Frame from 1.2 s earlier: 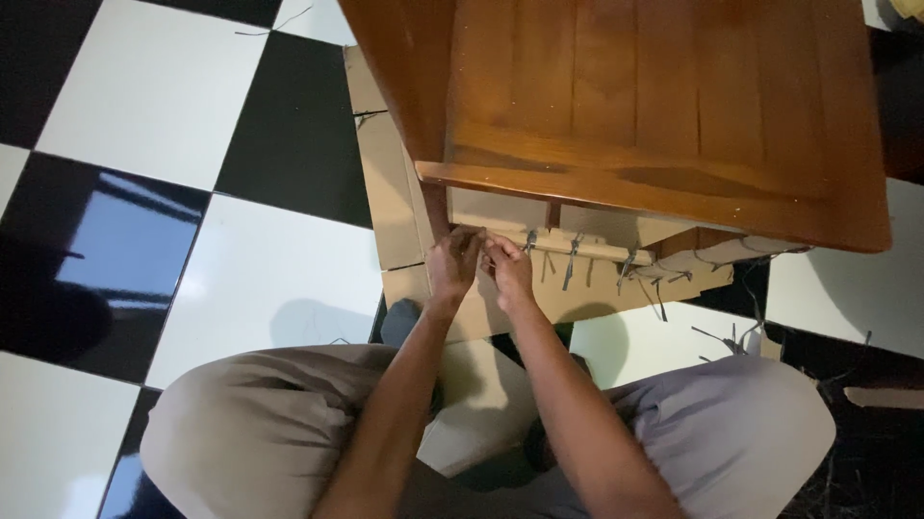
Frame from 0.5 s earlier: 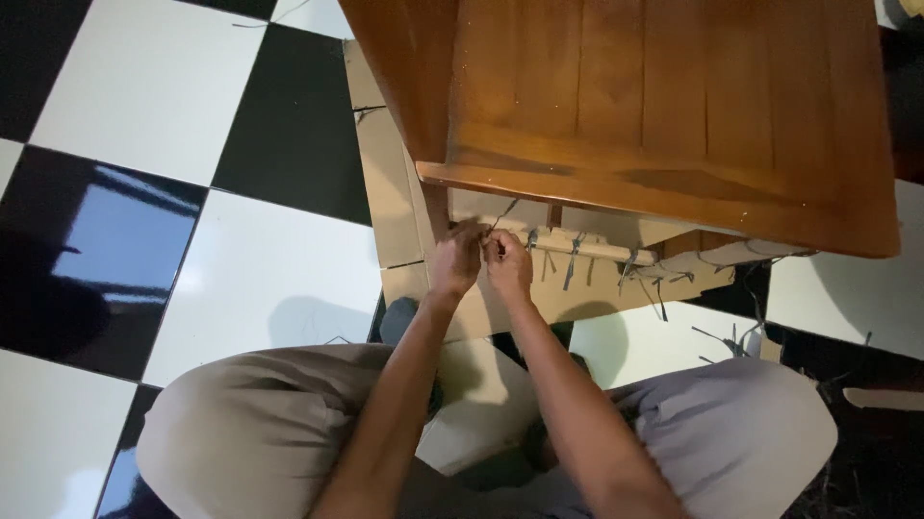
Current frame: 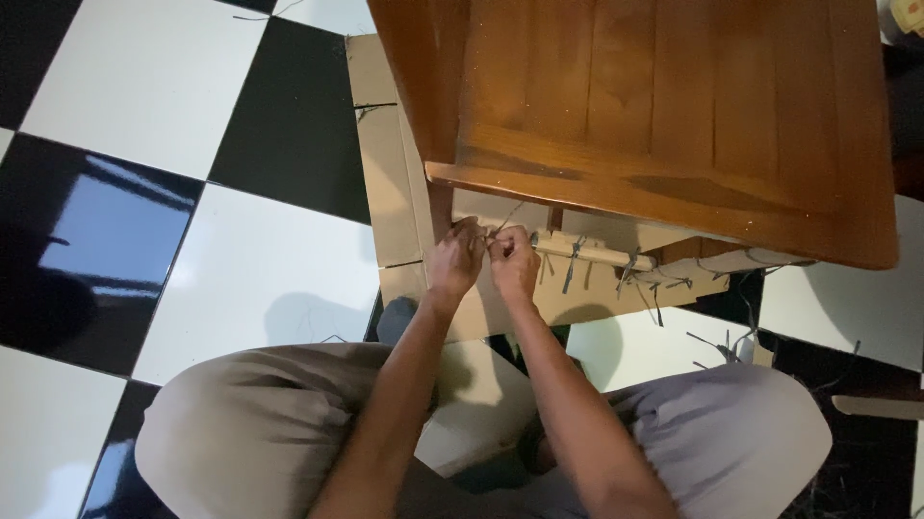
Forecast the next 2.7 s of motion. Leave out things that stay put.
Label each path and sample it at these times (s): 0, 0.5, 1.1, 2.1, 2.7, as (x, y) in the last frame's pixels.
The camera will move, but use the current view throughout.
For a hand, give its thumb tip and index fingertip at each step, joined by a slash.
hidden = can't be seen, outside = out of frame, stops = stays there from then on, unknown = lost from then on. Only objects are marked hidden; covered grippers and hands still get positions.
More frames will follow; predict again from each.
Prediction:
left hand: (479, 240)/(480, 233) (482, 237)/(481, 228) (480, 236)/(481, 223) (471, 223)/(470, 229) (478, 221)/(474, 212)
right hand: (494, 243)/(497, 239) (494, 242)/(488, 238) (489, 241)/(487, 232) (487, 264)/(483, 261) (507, 258)/(501, 259)

